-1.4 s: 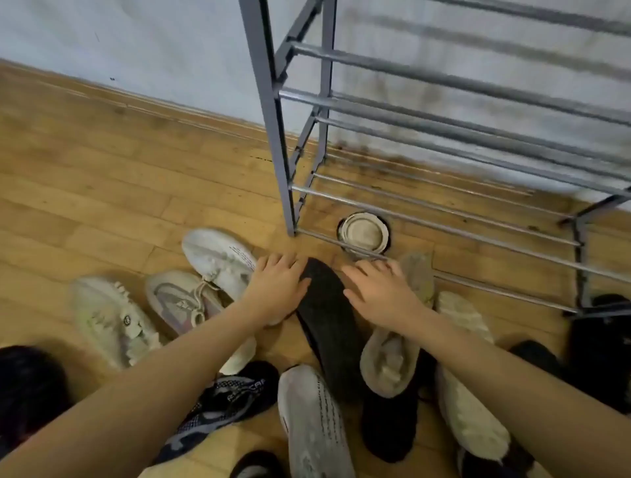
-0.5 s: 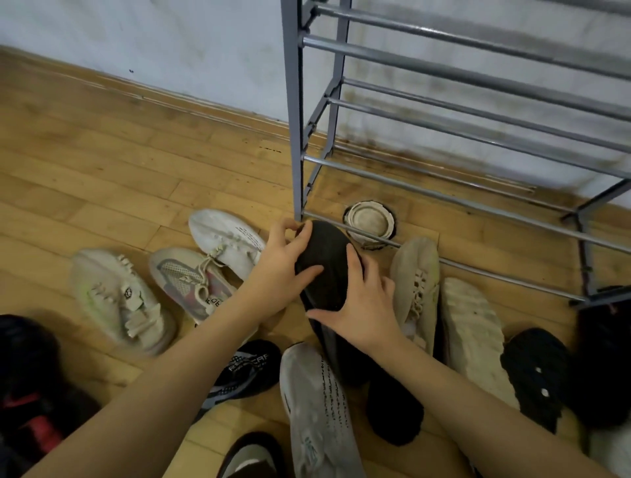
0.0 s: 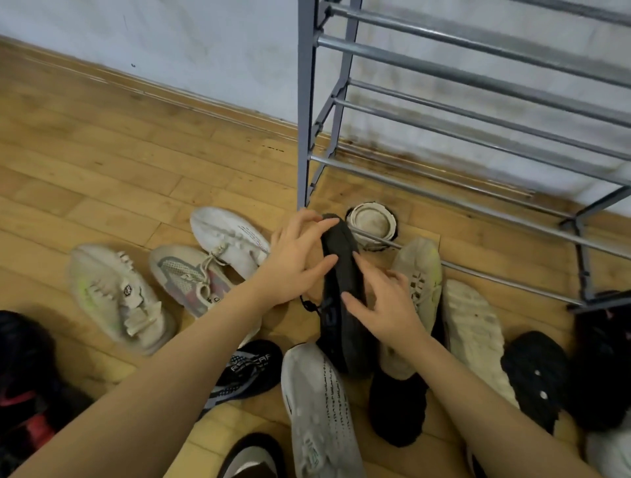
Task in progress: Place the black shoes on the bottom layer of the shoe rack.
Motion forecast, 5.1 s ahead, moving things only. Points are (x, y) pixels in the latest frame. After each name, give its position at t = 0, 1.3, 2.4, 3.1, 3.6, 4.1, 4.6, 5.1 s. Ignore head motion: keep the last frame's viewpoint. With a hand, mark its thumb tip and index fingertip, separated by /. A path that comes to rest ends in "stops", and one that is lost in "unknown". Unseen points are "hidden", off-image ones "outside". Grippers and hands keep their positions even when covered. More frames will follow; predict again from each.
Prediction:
black shoe with orange marks: (343, 294) (376, 284) (474, 379) (493, 381) stops
black shoe with orange marks: (603, 360) (603, 360) (603, 360) (603, 360) (605, 350) outside (586, 403) (562, 395)
left hand: (336, 252)/(336, 218) (360, 247)/(361, 212) (457, 324)/(455, 302) (606, 367)/(608, 348) (590, 362)/(607, 351) (628, 389)/outside (568, 404)/(584, 381) (531, 461)/(505, 405)
right hand: (342, 287)/(351, 247) (402, 261)/(414, 228) (501, 346)/(498, 322) (594, 393)/outside (592, 391)/(611, 372) outside (567, 456)/(606, 425) (550, 461)/(564, 421)

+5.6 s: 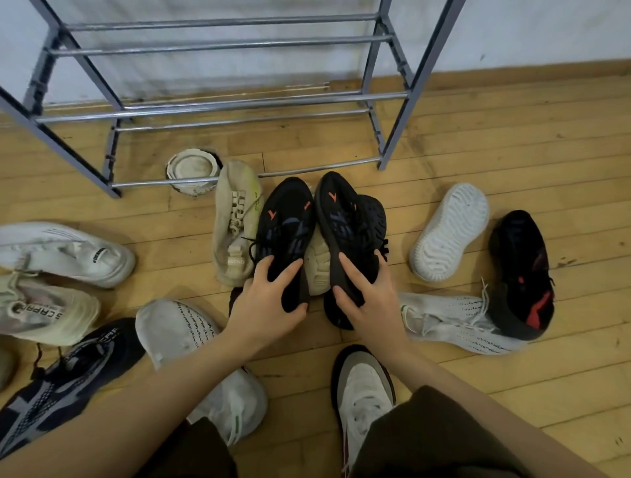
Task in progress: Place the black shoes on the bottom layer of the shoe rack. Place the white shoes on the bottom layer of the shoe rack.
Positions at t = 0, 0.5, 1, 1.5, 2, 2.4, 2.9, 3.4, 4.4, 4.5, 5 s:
black shoe with orange marks: (283, 246) (256, 215) (152, 167) (146, 141) (143, 138) (153, 134) stops
black shoe with orange marks: (345, 235) (322, 199) (215, 152) (190, 123) (210, 127) (203, 128) (202, 135) stops
beige sneaker with yellow-green accent: (237, 224) (237, 224) (237, 224) (237, 224) (237, 224) (237, 224) (237, 224) (232, 246) (235, 266) stops
beige sneaker with gray-pink panels: (317, 258) (317, 258) (317, 258) (317, 258) (317, 258) (317, 258) (317, 258) (317, 258) (307, 238) (306, 239) (275, 241)
left hand: (309, 302)/(299, 258) (268, 255)/(271, 231) (163, 197)/(166, 183) (168, 178)/(159, 160) (161, 170)/(158, 154) (169, 179)/(165, 152) (204, 202)/(203, 198) (231, 233)/(217, 209) (292, 214)/(288, 187) (294, 210)/(293, 185) (269, 203)/(263, 188)
right hand: (336, 284)/(340, 249) (310, 256)/(315, 220) (195, 190)/(201, 163) (172, 155)/(174, 126) (191, 178)/(195, 149) (179, 173)/(178, 142) (233, 188)/(242, 163) (236, 203)/(239, 173) (302, 231)/(322, 200) (300, 231)/(316, 198) (280, 219)/(280, 195)

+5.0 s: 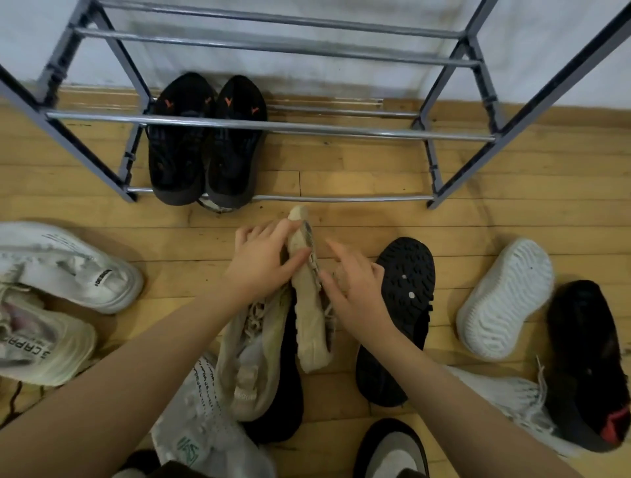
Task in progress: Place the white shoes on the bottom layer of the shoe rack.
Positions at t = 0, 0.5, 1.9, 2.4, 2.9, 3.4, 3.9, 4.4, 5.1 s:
white shoe with black lettering: (505, 299) (505, 299) (505, 299) (495, 295) (501, 246) (394, 260) (397, 261) (360, 243) (82, 260)
beige sneaker with gray-pink panels: (310, 289) (310, 289) (333, 295) stops
left hand: (309, 244)/(303, 223) (297, 258)/(294, 214) (440, 286)/(442, 263) (494, 344)/(485, 290) (473, 319)/(487, 259) (357, 309)/(383, 269) (395, 303)/(374, 238) (356, 302)/(322, 243) (41, 332)/outside
right hand: (321, 268)/(323, 237) (305, 231)/(323, 201) (485, 309)/(489, 286) (506, 314)/(523, 295) (505, 288)/(513, 255) (421, 259)/(425, 232) (420, 279)/(423, 252) (377, 268)/(377, 235) (70, 279)/(53, 256)

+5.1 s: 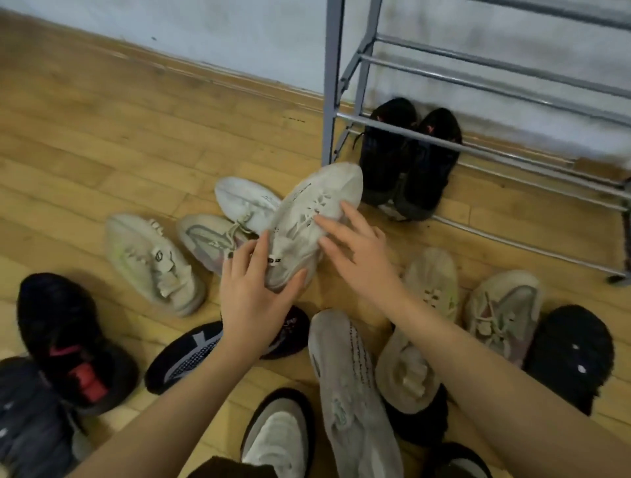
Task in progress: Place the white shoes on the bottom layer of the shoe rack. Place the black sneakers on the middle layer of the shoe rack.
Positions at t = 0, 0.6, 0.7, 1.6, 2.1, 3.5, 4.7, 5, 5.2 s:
white shoe with black lettering: (308, 225) (218, 221) (217, 220) (237, 220) (272, 210) (492, 174) (480, 177) stops
white shoe with black lettering: (249, 205) (249, 205) (274, 224) (306, 224) (350, 214) (544, 192) (533, 191) (537, 192) (535, 197)
left hand: (302, 269)/(266, 232) (238, 258)/(188, 219) (242, 259)/(198, 218) (257, 253)/(253, 228) (287, 257)/(287, 232) (503, 220)/(510, 188) (483, 234)/(495, 202) (484, 236)/(494, 203) (511, 267)/(513, 241)
right hand: (321, 237)/(312, 216) (279, 253)/(275, 227) (277, 258)/(273, 227) (315, 267)/(304, 236) (355, 267)/(346, 240) (517, 225)/(533, 199) (507, 227)/(512, 208) (520, 235)/(530, 209) (543, 268)/(553, 245)

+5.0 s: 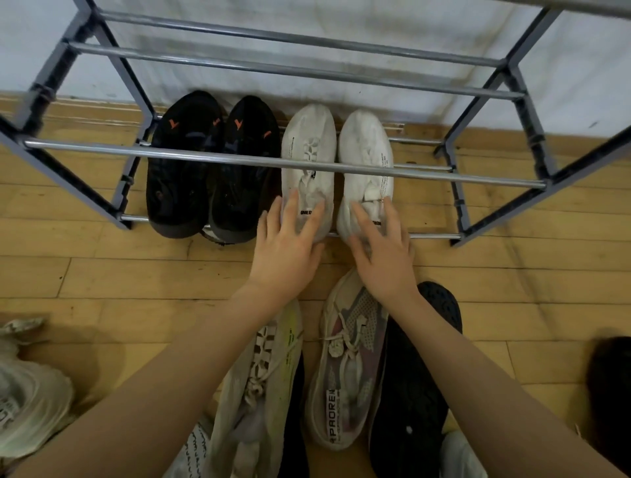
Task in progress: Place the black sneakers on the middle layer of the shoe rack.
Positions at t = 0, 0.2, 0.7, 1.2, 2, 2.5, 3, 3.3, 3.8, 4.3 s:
black sneaker with green marks: (414, 384) (414, 384) (417, 385) (432, 391) (366, 438) (314, 434) (318, 433) (346, 457) (394, 424) (424, 378)
left hand: (317, 242)/(316, 202) (340, 278)/(340, 245) (417, 330)/(421, 292) (421, 349)/(426, 293) (302, 338)/(287, 280) (251, 358)/(257, 299) (282, 341)/(281, 289) (328, 353)/(331, 299) (384, 333)/(384, 277) (396, 313)/(400, 274)
right hand: (351, 232)/(353, 200) (375, 266)/(381, 236) (427, 347)/(463, 320) (447, 357)/(480, 322) (326, 387)/(323, 352) (311, 328)/(314, 288) (315, 327)/(317, 285) (358, 362)/(368, 309) (415, 337)/(423, 293) (425, 322)/(434, 288)

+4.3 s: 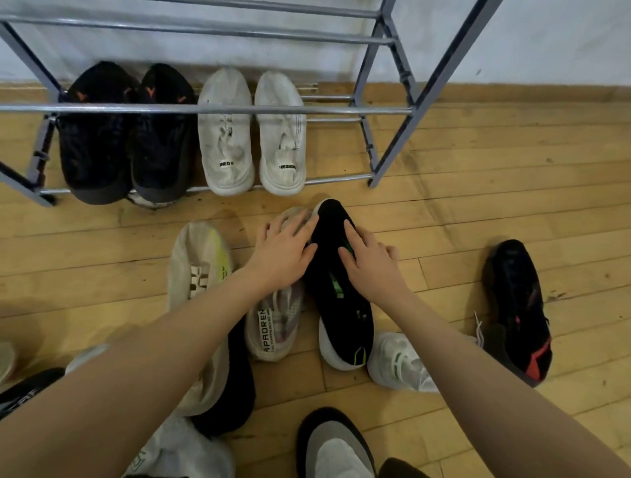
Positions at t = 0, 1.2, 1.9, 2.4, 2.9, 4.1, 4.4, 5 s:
beige sneaker with yellow-green accent: (199, 301) (110, 286) stops
black sneaker with gray pattern: (232, 389) (232, 389) (210, 344) (202, 326) (179, 342) (200, 306) (207, 304) (196, 307)
left hand: (315, 241)/(316, 209) (96, 252)/(90, 218) (185, 275)/(186, 244) (171, 251)/(183, 223) (151, 265)/(159, 234) (177, 248)/(177, 219) (178, 260)/(179, 244) outside
right hand: (341, 245)/(348, 218) (151, 266)/(140, 221) (195, 288)/(202, 250) (184, 291)/(194, 250) (188, 261)/(183, 225) (222, 236)/(202, 205) (222, 249)/(218, 221) (25, 329)/(21, 309)

